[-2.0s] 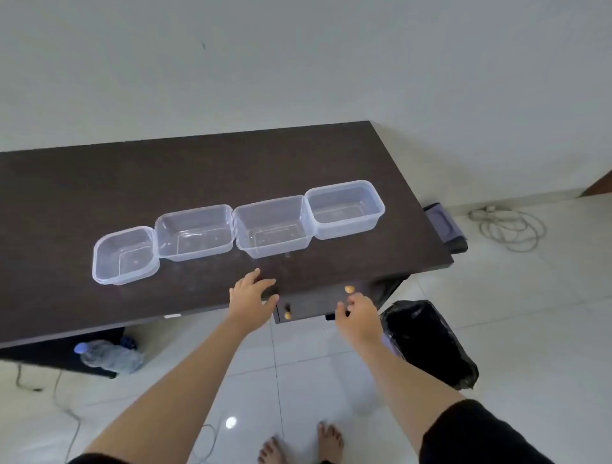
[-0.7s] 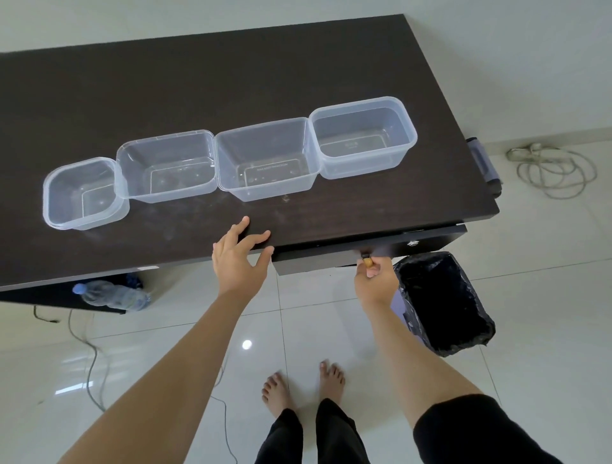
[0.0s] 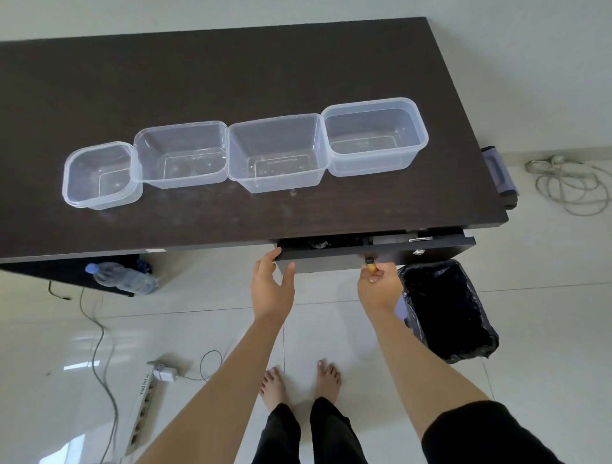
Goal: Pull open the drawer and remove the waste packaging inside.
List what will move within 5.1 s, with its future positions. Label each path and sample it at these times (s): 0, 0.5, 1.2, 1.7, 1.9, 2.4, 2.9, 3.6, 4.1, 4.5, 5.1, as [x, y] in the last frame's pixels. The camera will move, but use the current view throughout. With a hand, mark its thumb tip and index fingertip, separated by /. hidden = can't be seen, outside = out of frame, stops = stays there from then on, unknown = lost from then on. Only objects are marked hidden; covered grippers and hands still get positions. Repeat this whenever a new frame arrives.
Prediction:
dark desk drawer: [371, 249] [376, 271] [379, 296] [382, 301] [377, 307] stops
pink and clear plastic wrappers: hidden [328, 298] [328, 298] [328, 298] [328, 298] [328, 298] [343, 302] [349, 300] [424, 277] [527, 277] [457, 310]
clear wrappers with white card: hidden [416, 333] [416, 333] [416, 333] [416, 333] [416, 333] [401, 313] [441, 301] [536, 286] [610, 274] [495, 309]
left hand: [290, 262]/[281, 249] [294, 314]/[287, 310] [296, 373]/[290, 370] [306, 377]/[294, 361] [338, 353]/[324, 335] [378, 321]/[336, 278] [350, 310]/[338, 303] [354, 314]/[354, 322] [431, 293]/[434, 305] [535, 288]/[547, 298] [461, 315]/[465, 318]
right hand: [367, 266]/[372, 267] [377, 320]/[379, 320] [383, 373]/[388, 374] [394, 391]/[404, 387] [414, 370]/[430, 364] [395, 332]/[387, 259] [391, 305]/[390, 291] [431, 273]/[435, 262] [526, 251]/[544, 244] [592, 249]/[608, 246] [486, 298]/[494, 297]

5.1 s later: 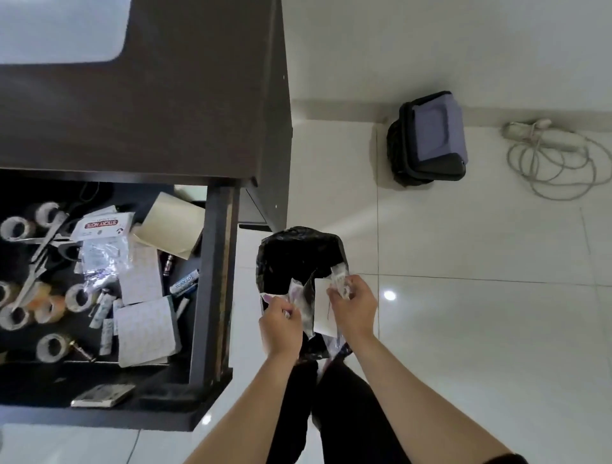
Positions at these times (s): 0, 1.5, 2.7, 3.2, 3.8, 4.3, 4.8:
pink and clear plastic wrappers: [295, 301] [286, 328] stops
clear packet with red label: [102, 246] [102, 246] [114, 263] [90, 296] [118, 307] [308, 339] [321, 325]
left hand: [292, 310]/[293, 315] [145, 370]/[143, 341] [93, 273]/[114, 236] [68, 302]/[101, 272] [103, 346]/[117, 322] [176, 374]/[178, 368] [170, 374]/[175, 364]
right hand: [330, 292]/[340, 291] [250, 341]/[232, 332] [109, 348]/[135, 328] [68, 280]/[109, 264] [152, 285]/[149, 249] [334, 324]/[339, 298] [323, 318]/[326, 294]

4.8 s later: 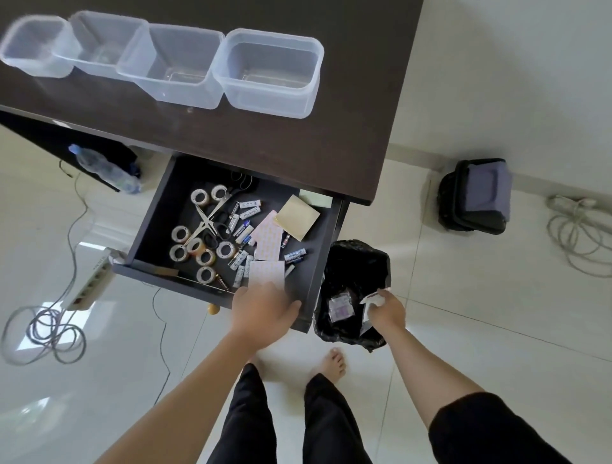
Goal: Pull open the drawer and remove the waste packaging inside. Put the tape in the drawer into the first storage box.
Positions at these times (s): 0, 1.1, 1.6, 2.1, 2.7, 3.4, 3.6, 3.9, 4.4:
pair of tape rolls: [180, 243] [180, 243] [195, 240] [200, 250] [191, 239] [124, 179] [48, 127] outside [30, 40]
pair of tape rolls: [212, 249] [212, 249] [218, 257] [225, 258] [235, 256] [169, 174] [94, 124] [26, 66] [45, 38]
left hand: [297, 301]/[285, 302] [187, 246]/[183, 235] [184, 252]/[196, 231] [185, 251]/[199, 242] [177, 242]/[190, 232] [109, 178]/[118, 170] [31, 130]/[40, 121] outside [9, 36]/[26, 32]
right hand: [375, 305]/[377, 291] [232, 257]/[229, 254] [208, 259]/[217, 247] [221, 258]/[222, 246] [222, 254]/[227, 241] [150, 174]/[148, 164] [72, 124]/[67, 113] [2, 61]/outside [21, 25]/[18, 25]

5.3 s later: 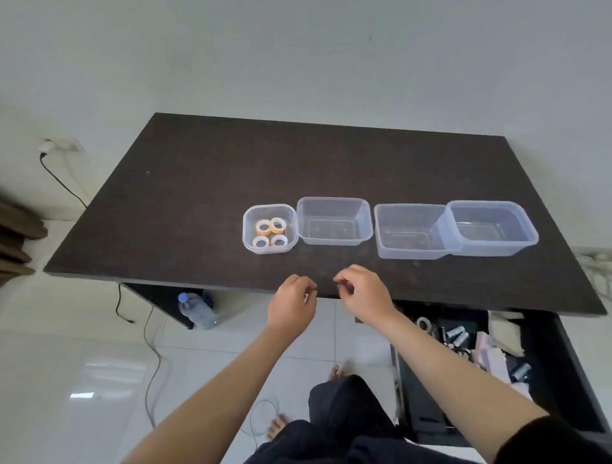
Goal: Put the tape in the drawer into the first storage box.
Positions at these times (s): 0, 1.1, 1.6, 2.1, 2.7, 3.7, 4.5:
pair of tape rolls: [424, 325] [426, 328] [428, 340] [436, 344] [337, 304] [267, 223] [264, 232]
pair of tape rolls: hidden [451, 403] [463, 407] [466, 382] [376, 311] [284, 223] [279, 227]
left hand: [311, 290]/[313, 287] [420, 346]/[426, 325] [424, 347]/[425, 338] [425, 341]/[429, 339] [328, 309]/[333, 300] [257, 227]/[264, 221] [258, 253]/[263, 245]
right hand: [341, 285]/[334, 281] [453, 413]/[444, 386] [475, 413]/[465, 392] [473, 386]/[469, 364] [377, 316]/[379, 302] [286, 225]/[280, 211] [291, 246]/[279, 225]

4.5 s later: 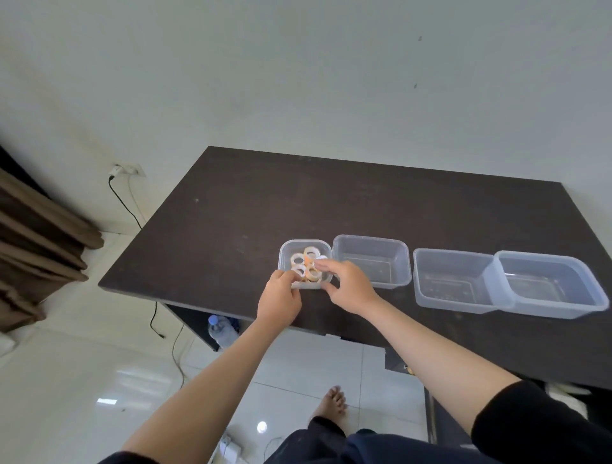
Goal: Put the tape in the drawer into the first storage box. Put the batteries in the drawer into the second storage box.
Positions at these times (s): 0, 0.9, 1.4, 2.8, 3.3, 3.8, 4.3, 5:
handful of batteries: [505, 406] [505, 406] [505, 406] [514, 425] [506, 454] [507, 463] outside outside
left hand: [292, 288]/[298, 281] [466, 410]/[468, 400] [523, 462]/[512, 416] [511, 433]/[515, 397] outside/[506, 439] outside/[503, 442] outside outside
right hand: [325, 284]/[314, 262] [497, 421]/[487, 407] outside/[556, 433] outside/[526, 435] outside/[527, 453] outside/[518, 445] outside outside

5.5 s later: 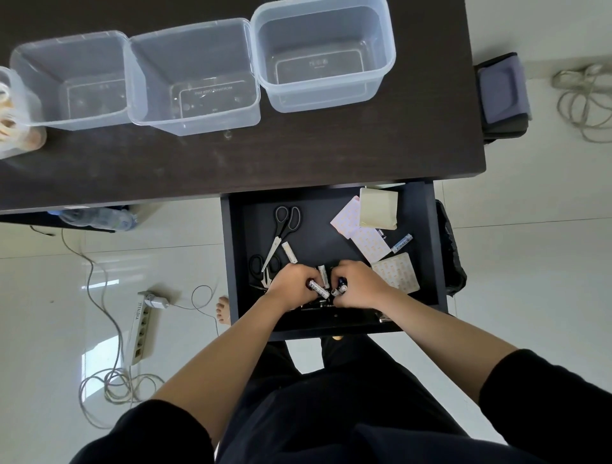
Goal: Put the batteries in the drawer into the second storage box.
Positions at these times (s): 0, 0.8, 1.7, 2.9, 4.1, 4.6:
handful of batteries: [317, 288] [298, 256] [55, 80] [80, 95] stops
handful of batteries: [340, 288] [340, 260] [94, 77] [110, 105] stops
light blue battery: [402, 243] [402, 243] [402, 243] [402, 243] [385, 237] [382, 246]
pink and white paper slips: [360, 231] [360, 231] [360, 231] [360, 231] [359, 229] [325, 232]
left hand: [317, 292]/[321, 289] [296, 266]/[303, 258] [8, 81]/[16, 74] [183, 205]/[194, 197] [341, 258]/[363, 226] [312, 260]/[322, 229]
right hand: [337, 303]/[336, 291] [335, 273]/[335, 268] [53, 85]/[51, 80] [214, 191]/[213, 187] [387, 242]/[382, 235] [375, 244]/[375, 245]

